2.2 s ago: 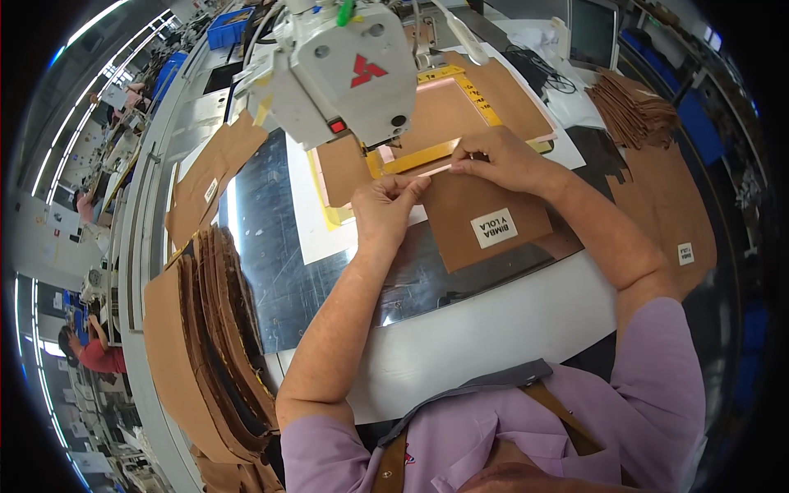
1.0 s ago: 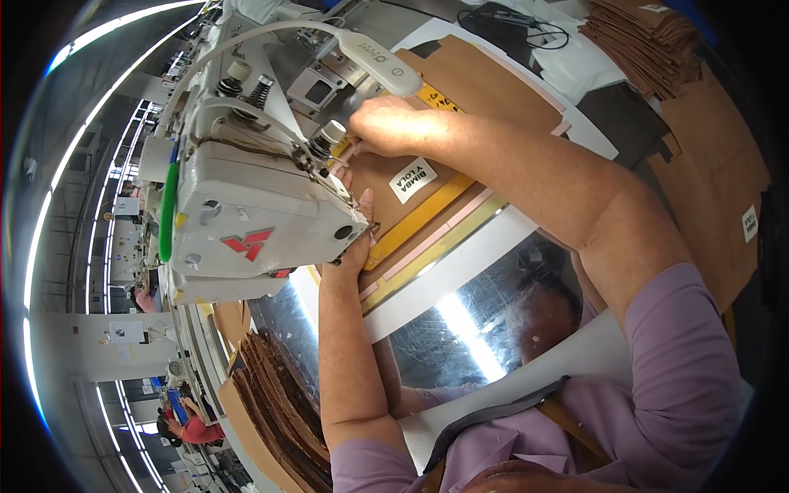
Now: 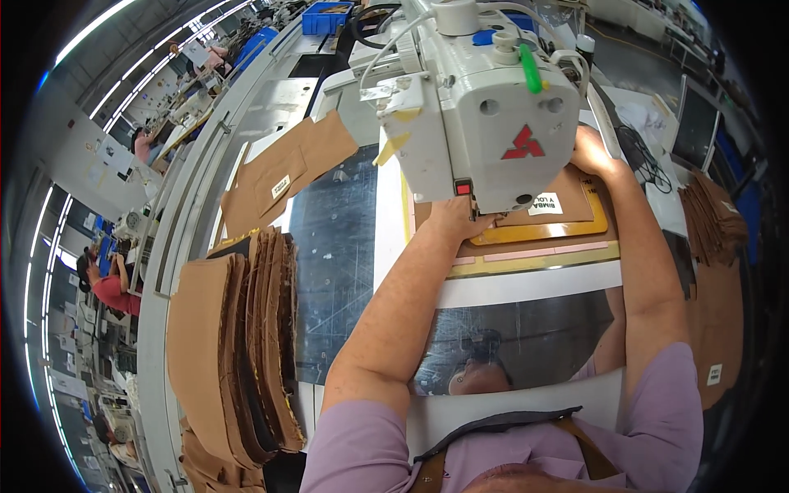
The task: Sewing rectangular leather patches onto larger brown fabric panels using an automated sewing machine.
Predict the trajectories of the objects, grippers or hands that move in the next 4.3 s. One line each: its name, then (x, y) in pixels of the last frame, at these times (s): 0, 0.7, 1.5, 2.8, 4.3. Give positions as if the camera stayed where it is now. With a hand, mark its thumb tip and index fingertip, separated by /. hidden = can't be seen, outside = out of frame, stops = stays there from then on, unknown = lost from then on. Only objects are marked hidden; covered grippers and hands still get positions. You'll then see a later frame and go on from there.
small brown patch with white label: (555, 200) (563, 199) (529, 209) (502, 203) (502, 199)
left hand: (491, 207)/(489, 188) (492, 215)/(489, 184) (504, 217)/(497, 166) (474, 239)/(482, 225) (480, 243)/(487, 225)
right hand: (549, 150)/(557, 148) (566, 150)/(577, 150) (538, 175)/(529, 163) (490, 200)/(487, 164) (504, 228)/(488, 165)

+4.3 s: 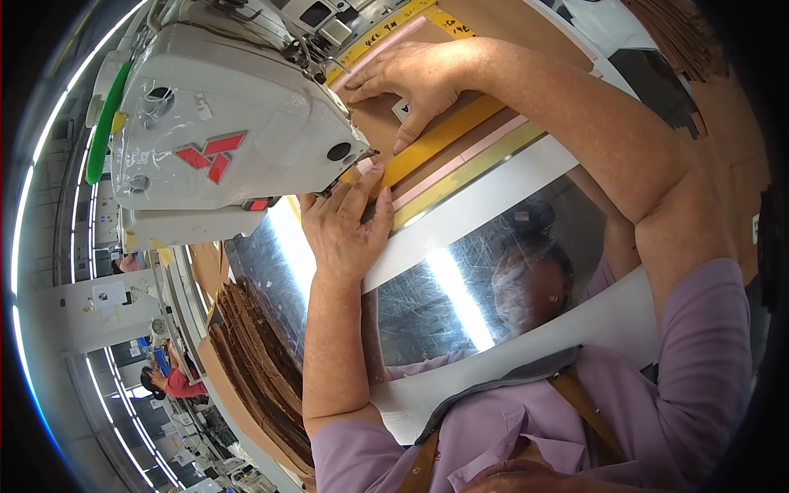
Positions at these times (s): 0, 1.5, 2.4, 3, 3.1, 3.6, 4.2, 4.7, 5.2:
small brown patch with white label: (382, 123) (403, 108) (382, 111) (391, 107) (389, 104) (388, 103) (427, 129) (443, 152) (458, 180)
left hand: (382, 191)/(377, 168) (455, 180)/(400, 149) (451, 177)/(387, 146) (447, 167)/(388, 144) (445, 168)/(389, 145) (447, 170)/(393, 145) (444, 225)/(400, 180) (468, 266)/(415, 211) (487, 303)/(435, 242)
right hand: (407, 152)/(354, 93) (384, 127)/(359, 91) (381, 136)/(357, 96) (384, 134)/(354, 93) (383, 130)/(353, 91) (381, 132)/(355, 92) (392, 136)/(368, 117) (415, 153)/(385, 130) (431, 191)/(404, 162)

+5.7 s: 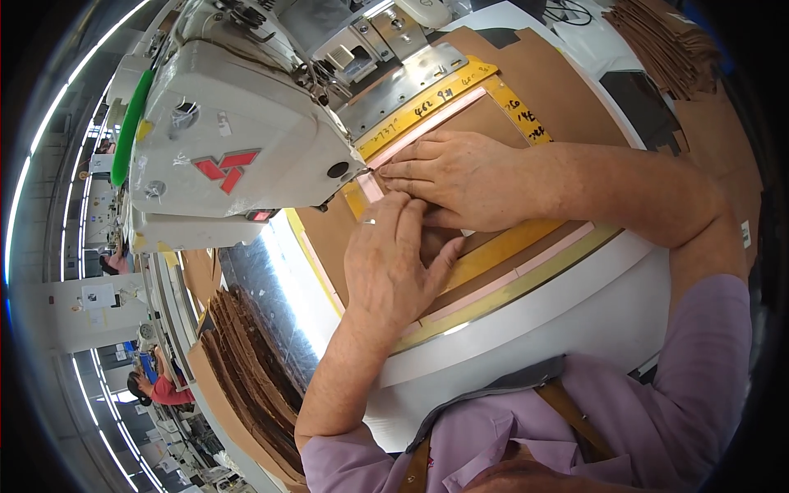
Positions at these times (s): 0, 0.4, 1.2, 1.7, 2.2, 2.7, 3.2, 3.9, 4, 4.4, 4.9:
small brown patch with white label: (456, 191) (454, 182) (442, 189) (440, 190) (407, 215) (383, 225) (366, 240) stops
left hand: (458, 245)/(427, 204) (457, 240)/(411, 179) (454, 240)/(417, 184) (438, 249)/(404, 192) (406, 265)/(373, 211) (381, 276)/(346, 229) (359, 282)/(322, 239) (405, 227)/(386, 179) (406, 230)/(385, 180) (414, 241)/(389, 183) (413, 243)/(391, 187)
right hand: (423, 211)/(390, 179) (478, 188)/(461, 134) (461, 194)/(439, 136) (459, 200)/(434, 141) (452, 212)/(437, 152) (447, 215)/(434, 162) (426, 229)/(402, 180) (442, 235)/(423, 208) (454, 261)/(439, 238) (464, 288)/(457, 264) (451, 284)/(446, 263)

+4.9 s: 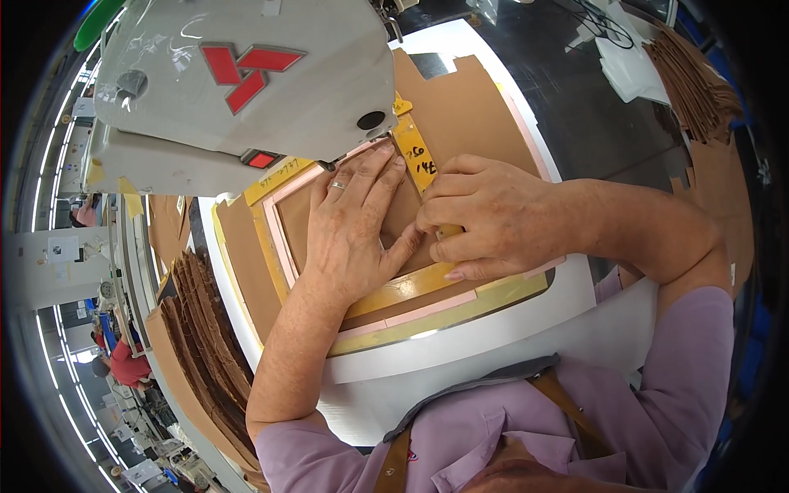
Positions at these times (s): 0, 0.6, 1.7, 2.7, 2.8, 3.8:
small brown patch with white label: (365, 222) (360, 214) (325, 174) (314, 151) (314, 151) (428, 69)
large brown fabric panel: (380, 222) (380, 222) (380, 222) (380, 222) (380, 222) (423, 80)
left hand: (413, 226)/(399, 161) (411, 229)/(406, 179) (393, 202)/(392, 168) (349, 305)/(303, 264) (346, 313)/(292, 277) (348, 159)/(325, 146)
right hand: (455, 277)/(451, 253) (456, 258)/(450, 243) (442, 202)/(418, 160) (440, 179)/(417, 129) (438, 176)/(415, 127) (549, 77)/(550, 48)

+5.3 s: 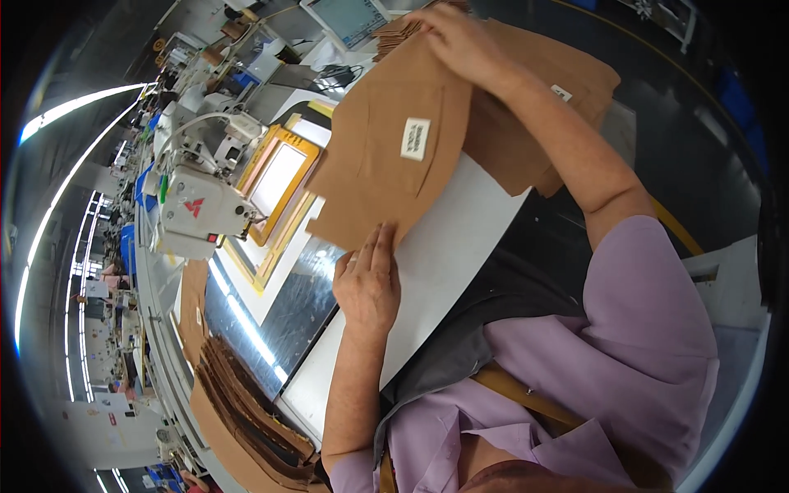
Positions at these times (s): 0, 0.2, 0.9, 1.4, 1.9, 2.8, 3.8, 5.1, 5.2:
small brown patch with white label: (401, 136) (514, 90) (551, 103) stops
large brown fabric panel: (390, 145) (493, 114) (517, 98) stops
thin translucent white strip: hidden hidden hidden hidden (377, 85) (311, 212) (300, 206) (307, 200) (307, 200)
left hand: (385, 251)/(389, 229) (478, 241)/(486, 211) (348, 309)/(333, 296) (350, 273)/(332, 254) (363, 262)/(338, 240) (308, 225)/(312, 230) (326, 238)/(291, 223) (321, 225)/(288, 219) (320, 225)/(286, 216)
right hand: (430, 37)/(410, 23) (557, 8)/outside (377, 195)/(364, 188) (348, 121)/(354, 117) (384, 75)/(388, 72) (305, 215)/(291, 209) (321, 199)/(309, 183) (331, 204)/(322, 171) (330, 203)/(323, 168)

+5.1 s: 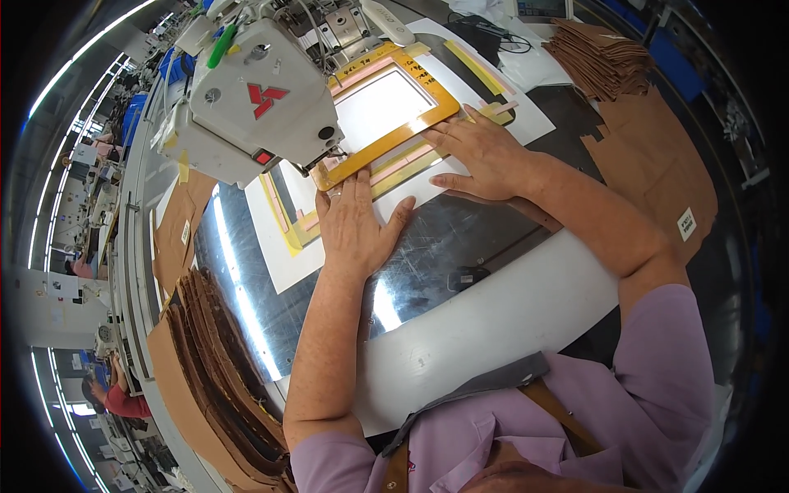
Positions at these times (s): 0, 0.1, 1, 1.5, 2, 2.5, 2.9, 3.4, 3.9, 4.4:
large brown fabric panel: (179, 401) (179, 401) (179, 401) (179, 401) (179, 401) (167, 362) (168, 362) (169, 365) (183, 397) (428, 327)
left hand: (412, 199)/(359, 166) (411, 199)/(359, 163) (374, 193)/(333, 178) (325, 255)/(290, 232) (276, 270)/(253, 254) (176, 364)/(174, 365) (173, 366)/(171, 369) (176, 358)/(174, 360) (132, 348)/(138, 327) (457, 338)/(441, 279)
right hand: (434, 179)/(431, 130) (433, 177)/(433, 127) (427, 152)/(443, 106) (584, 36)/(585, 32) (569, 48)/(570, 43) (455, 240)/(453, 228) (453, 236)/(442, 222) (453, 234)/(446, 222) (460, 233)/(452, 220) (486, 150)/(455, 157)

